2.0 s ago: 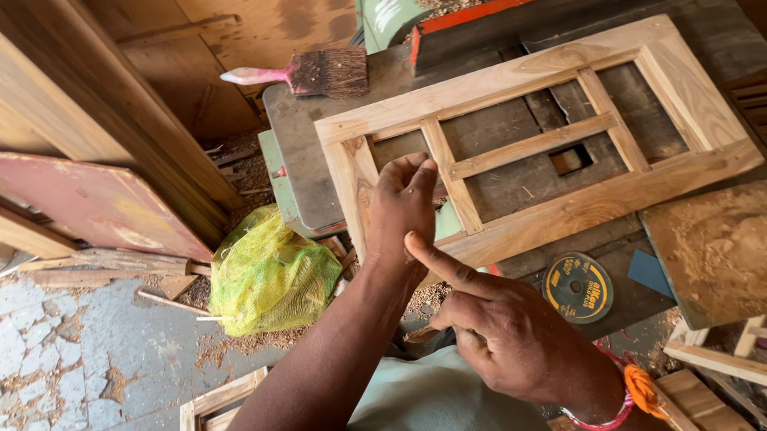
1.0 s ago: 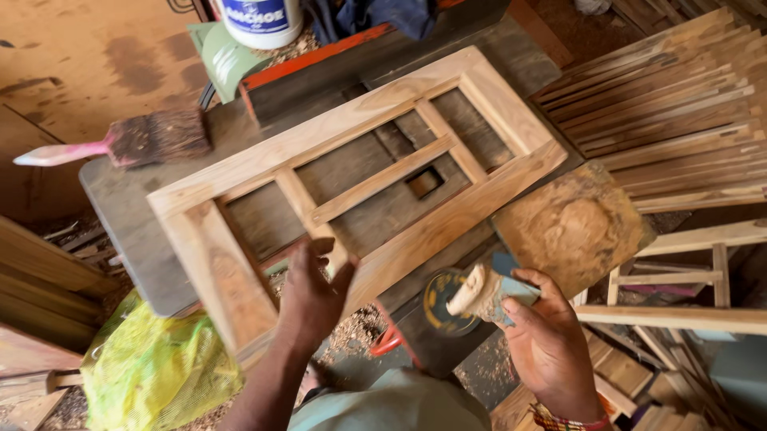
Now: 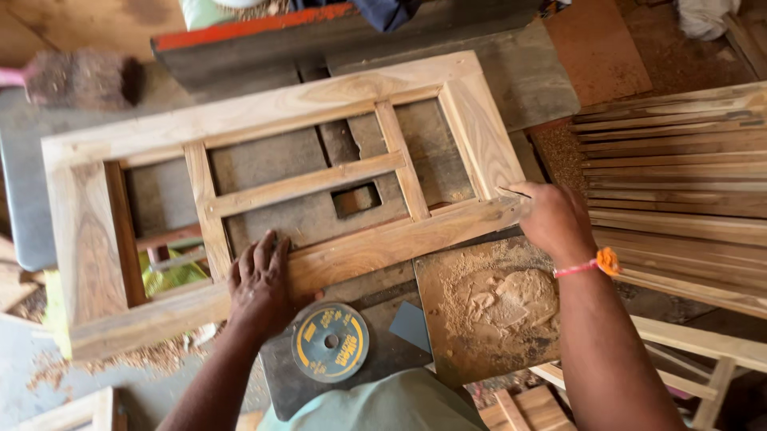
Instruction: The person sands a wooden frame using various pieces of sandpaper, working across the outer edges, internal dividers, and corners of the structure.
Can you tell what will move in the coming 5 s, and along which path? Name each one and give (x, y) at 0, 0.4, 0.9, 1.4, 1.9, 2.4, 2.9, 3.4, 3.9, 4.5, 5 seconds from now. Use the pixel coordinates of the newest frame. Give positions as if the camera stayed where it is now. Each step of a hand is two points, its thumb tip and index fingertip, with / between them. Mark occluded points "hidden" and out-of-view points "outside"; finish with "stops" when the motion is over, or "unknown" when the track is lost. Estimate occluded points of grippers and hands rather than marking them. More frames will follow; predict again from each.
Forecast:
light blue scraper with putty: (513, 195) (511, 215) (530, 195) (524, 192) (531, 202) (538, 225) (525, 136) (466, 77) (474, 61) (466, 69) (475, 68)
left hand: (321, 295)/(282, 233) (327, 293)/(286, 231) (330, 293)/(291, 229) (331, 293)/(292, 232) (333, 295)/(293, 232) (333, 293)/(293, 233) (342, 294)/(292, 224) (339, 286)/(293, 219) (339, 288)/(293, 223) stops
right hand: (527, 206)/(511, 188) (523, 225)/(508, 210) (533, 203)/(522, 195) (536, 191)/(518, 182) (543, 210)/(522, 203) (551, 232)/(532, 226) (529, 145)/(510, 125) (487, 82)/(463, 78) (497, 61)/(468, 59) (478, 76)/(455, 69) (498, 74)/(470, 67)

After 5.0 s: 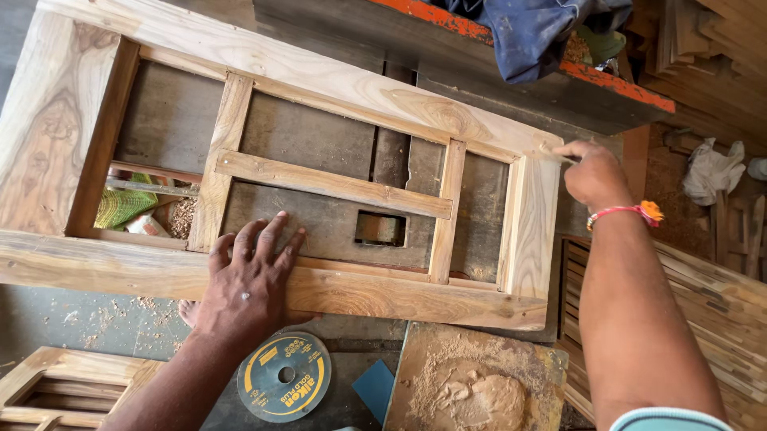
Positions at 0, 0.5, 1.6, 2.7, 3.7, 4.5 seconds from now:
light blue scraper with putty: (558, 156) (563, 140) (574, 158) (534, 311) (398, 313) outside
left hand: (321, 318)/(303, 223) (319, 313)/(301, 224) (314, 311)/(303, 225) (329, 314)/(309, 217) (89, 243)/(45, 189) (5, 232)/(37, 222)
right hand: (578, 176)/(554, 152) (581, 159)/(557, 132) (603, 175)/(566, 152) (534, 334)/(546, 283) (405, 339)/(402, 285) (5, 208)/outside

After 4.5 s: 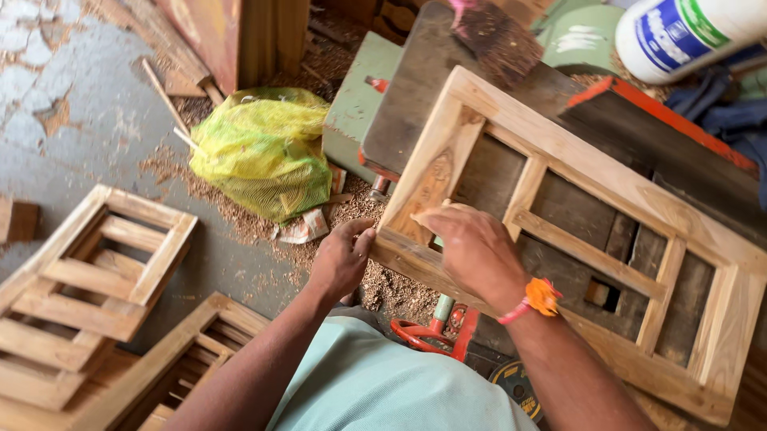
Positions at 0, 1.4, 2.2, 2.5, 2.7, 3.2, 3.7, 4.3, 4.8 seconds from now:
light blue scraper with putty: (434, 218) (524, 228) (507, 240) (520, 224) (523, 237) (523, 221) (527, 167) (529, 181) (701, 271)
left hand: (371, 230)/(370, 224) (400, 155)/(395, 139) (399, 153)/(393, 137) (399, 154)/(392, 138) (398, 153)/(391, 137) (398, 153)/(391, 137) (397, 154)/(390, 139) (396, 155)/(388, 138) (391, 158)/(385, 141)
right hand: (445, 232)/(423, 218) (540, 239)/(530, 215) (520, 244)/(509, 227) (522, 227)/(514, 213) (531, 240)/(522, 224) (526, 225)/(531, 214) (539, 185)/(530, 161) (544, 193)/(533, 172) (697, 281)/(701, 258)

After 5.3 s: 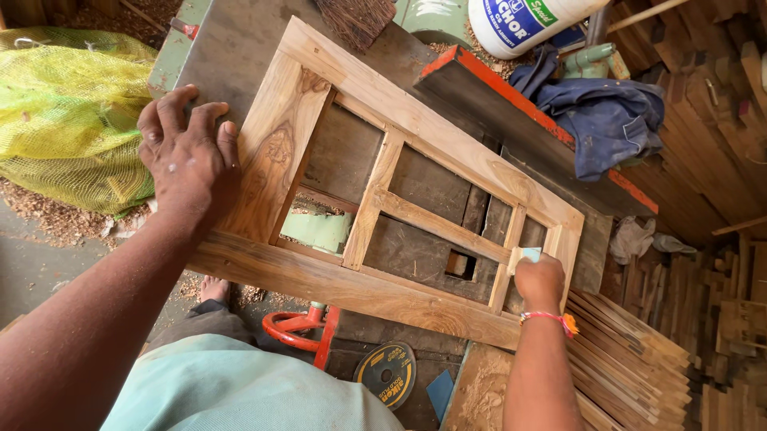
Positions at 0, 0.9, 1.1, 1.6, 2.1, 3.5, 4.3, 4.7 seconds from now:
light blue scraper with putty: (525, 257) (528, 252) (531, 247) (519, 239) (539, 277) (512, 288) (528, 212) (525, 213)
right hand: (525, 259)/(528, 265) (532, 257)/(528, 243) (537, 258)/(525, 249) (528, 238)/(522, 229) (538, 276)/(538, 269) (523, 303)/(508, 289) (537, 234)/(531, 212) (521, 244)/(524, 214)

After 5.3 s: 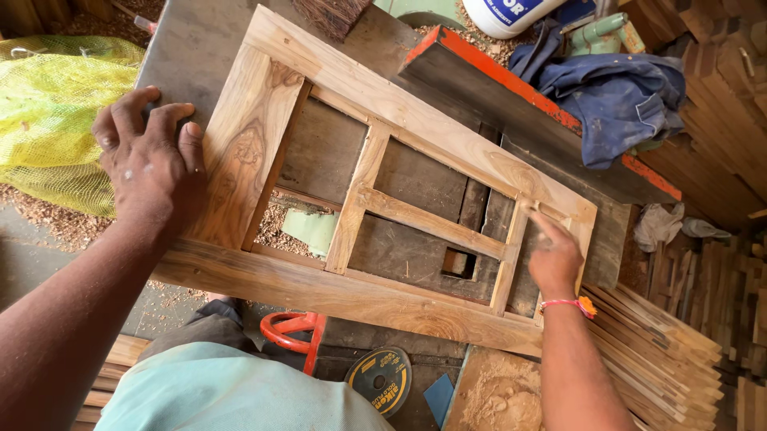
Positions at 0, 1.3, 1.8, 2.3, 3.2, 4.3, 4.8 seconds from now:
light blue scraper with putty: (530, 210) (537, 206) (524, 206) (569, 212) (548, 211) (553, 213) (513, 312)
right hand: (546, 241)/(536, 214) (554, 232)/(540, 205) (545, 233)/(523, 203) (563, 223)/(570, 200) (565, 235)/(552, 212) (574, 238)/(553, 206) (523, 326)/(518, 298)

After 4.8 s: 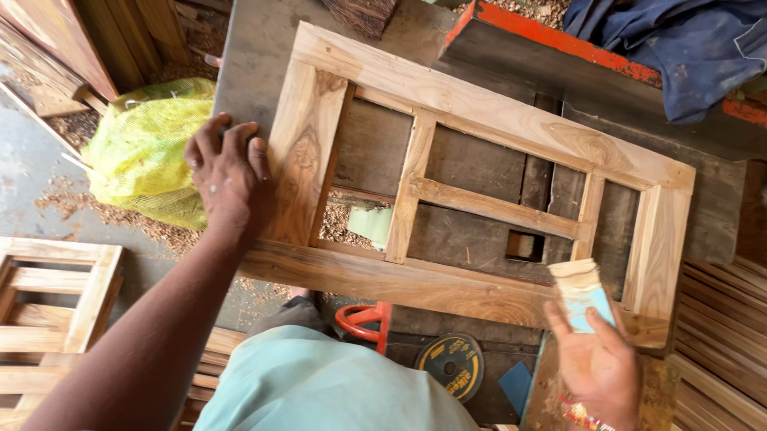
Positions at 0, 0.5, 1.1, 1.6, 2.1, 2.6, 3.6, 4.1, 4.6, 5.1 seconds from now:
wooden frame with dividers: (494, 208) (494, 208) (494, 208) (494, 208) (494, 208) (494, 208) (551, 244) (552, 244) (561, 261) (591, 278)
light blue scraper with putty: (582, 296) (484, 297) (506, 335) (529, 372) (566, 381) (579, 388) (581, 410) (579, 388) (565, 345) (573, 358)
left hand: (258, 142)/(251, 130) (251, 137)/(242, 124) (259, 152)/(226, 118) (421, 324)/(438, 255) (447, 299)/(455, 241) (460, 302)/(464, 240) (708, 270)/(640, 200) (734, 280)/(664, 182) (729, 289)/(696, 186) (762, 328)/outside
right hand: (595, 310)/(587, 281) (526, 296)/(482, 276) (551, 347)/(508, 318) (571, 392)/(532, 359) (604, 390)/(562, 354) (620, 402)/(583, 365) outside/(588, 388) (611, 406)/(583, 368) (587, 334)/(555, 305) (612, 373)/(576, 335)

